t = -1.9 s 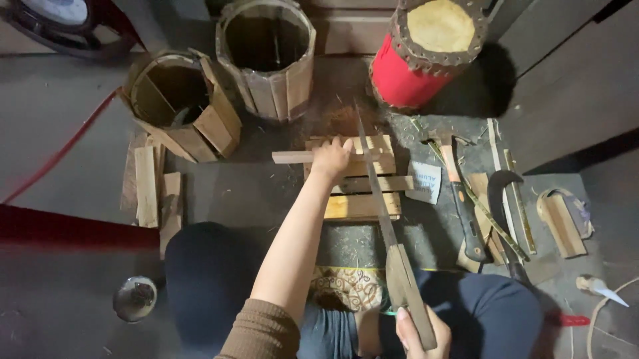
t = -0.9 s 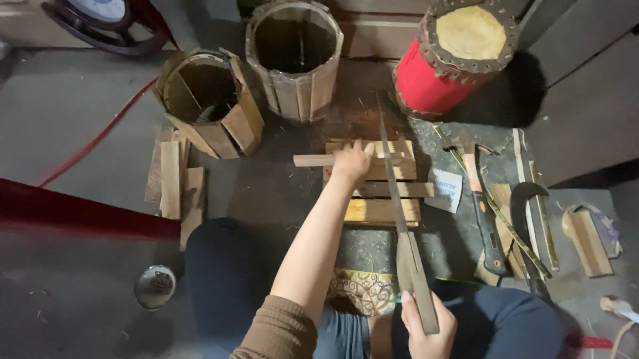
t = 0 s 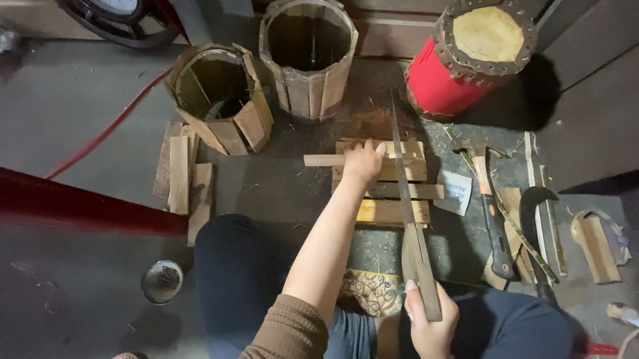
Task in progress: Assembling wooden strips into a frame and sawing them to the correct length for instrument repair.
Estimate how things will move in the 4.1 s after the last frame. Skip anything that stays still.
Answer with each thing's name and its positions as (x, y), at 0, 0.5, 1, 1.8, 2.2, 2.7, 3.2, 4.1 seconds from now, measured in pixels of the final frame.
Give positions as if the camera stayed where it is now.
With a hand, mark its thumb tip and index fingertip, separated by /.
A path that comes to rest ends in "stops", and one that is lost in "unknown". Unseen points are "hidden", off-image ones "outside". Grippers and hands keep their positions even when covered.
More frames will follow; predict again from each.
hand saw with wooden handle: (407, 209) (410, 210) (407, 210) (413, 209) (406, 201) (407, 201) (402, 192) (406, 208)
right hand: (412, 290)/(408, 298) (413, 291)/(409, 295) (406, 286)/(405, 294) (418, 287)/(413, 301) (406, 275)/(402, 290) (409, 274)/(403, 286) (394, 269)/(395, 275) (401, 287)/(400, 293)

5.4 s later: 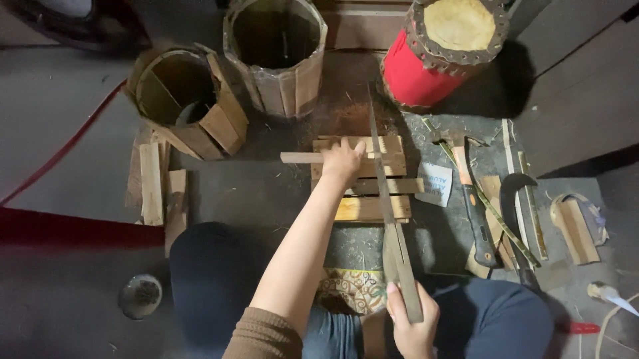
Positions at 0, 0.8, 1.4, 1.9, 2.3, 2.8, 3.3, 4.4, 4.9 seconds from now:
light wooden strip: (336, 157) (338, 159) (339, 159) (337, 159) (337, 158) (337, 162) (338, 159) (354, 161) (354, 161)
left hand: (351, 160)/(356, 147) (348, 160)/(354, 148) (346, 162)/(354, 148) (349, 159)/(355, 146) (349, 160)/(355, 147) (349, 159)/(354, 148) (349, 159)/(355, 146) (354, 187)/(348, 161) outside/(485, 354)
right hand: (391, 289)/(389, 294) (390, 304)/(391, 302) (389, 286)/(388, 289) (388, 282)/(387, 282) (388, 280)/(387, 281) (385, 277)/(382, 279) (382, 289)/(384, 291) (377, 299)/(384, 308) (379, 306)/(396, 298)

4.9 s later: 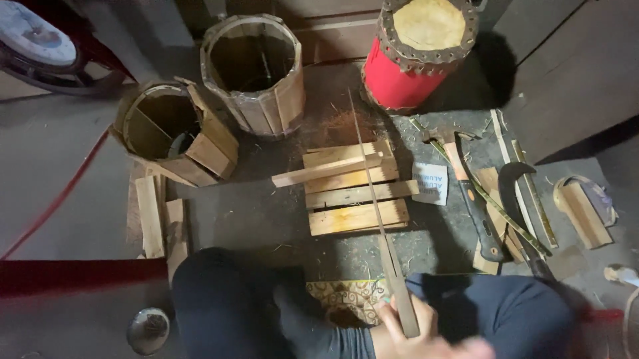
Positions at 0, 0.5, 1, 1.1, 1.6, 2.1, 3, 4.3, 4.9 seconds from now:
hand saw with wooden handle: (379, 217) (383, 218) (385, 219) (382, 215) (381, 217) (382, 215) (382, 217) (470, 255) (430, 228)
light wooden strip: (327, 170) (327, 170) (327, 170) (327, 170) (329, 170) (327, 169) (325, 172) (339, 205) (340, 191)
right hand: (383, 312)/(399, 302) (388, 308)/(394, 313) (390, 307)/(397, 316) (415, 328)/(411, 322) (387, 304)/(394, 314) (390, 299)/(393, 304) (377, 280)/(388, 295) outside (498, 326)/(499, 330)

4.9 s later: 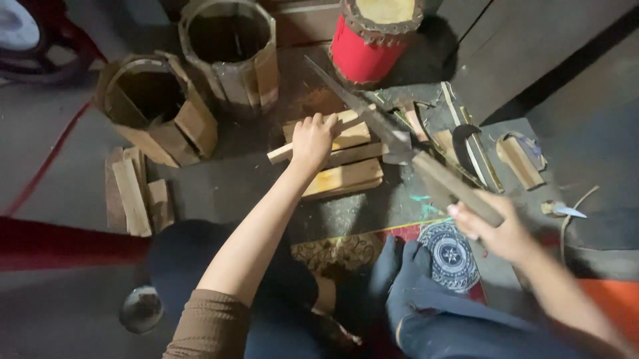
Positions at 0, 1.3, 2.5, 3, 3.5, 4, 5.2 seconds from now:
hand saw with wooden handle: (399, 146) (383, 154) (374, 140) (371, 137) (377, 150) (380, 158) (376, 150)
left hand: (335, 131)/(332, 121) (327, 119)/(329, 111) stops
right hand: (457, 213)/(458, 216) (408, 215)/(407, 209) (397, 201)/(396, 205) (393, 197)/(393, 198) (401, 214)/(402, 212) (408, 222)/(407, 220) (397, 211)/(399, 214)

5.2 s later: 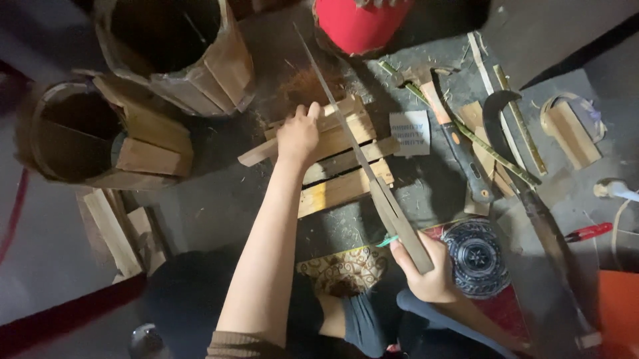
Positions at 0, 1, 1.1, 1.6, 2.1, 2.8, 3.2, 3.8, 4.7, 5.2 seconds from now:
hand saw with wooden handle: (366, 168) (372, 174) (369, 166) (365, 159) (379, 159) (376, 173) (361, 156) (364, 159) (354, 151) (354, 147)
right hand: (394, 247)/(398, 249) (405, 257)/(405, 259) (401, 248)/(402, 253) (395, 238)/(394, 242) (426, 240)/(431, 250) (412, 260)/(421, 262) (388, 226)/(403, 246) (394, 236)/(393, 236) (382, 227)/(384, 236) (378, 225)/(380, 231)

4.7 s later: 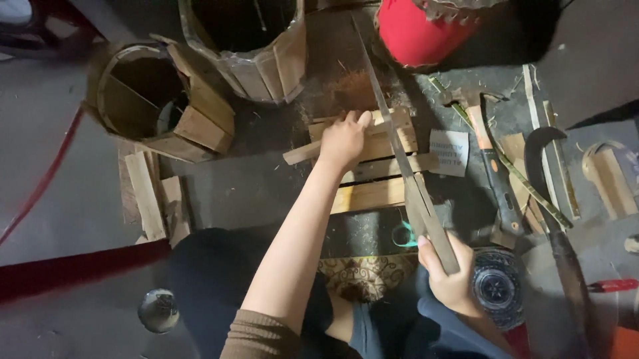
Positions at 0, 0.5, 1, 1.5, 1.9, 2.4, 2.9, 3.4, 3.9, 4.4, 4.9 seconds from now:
hand saw with wooden handle: (404, 164) (405, 159) (414, 182) (405, 163) (411, 179) (405, 163) (412, 180) (405, 157) (416, 186) (414, 181) (408, 172)
right hand: (423, 243)/(424, 253) (420, 241)/(421, 247) (438, 274)/(437, 272) (421, 247)/(423, 250) (434, 267)/(434, 269) (424, 248)/(425, 252) (433, 267)/(433, 267) (422, 233)/(425, 257) (441, 273)/(441, 275) (440, 267)/(440, 266) (428, 255)/(430, 255)

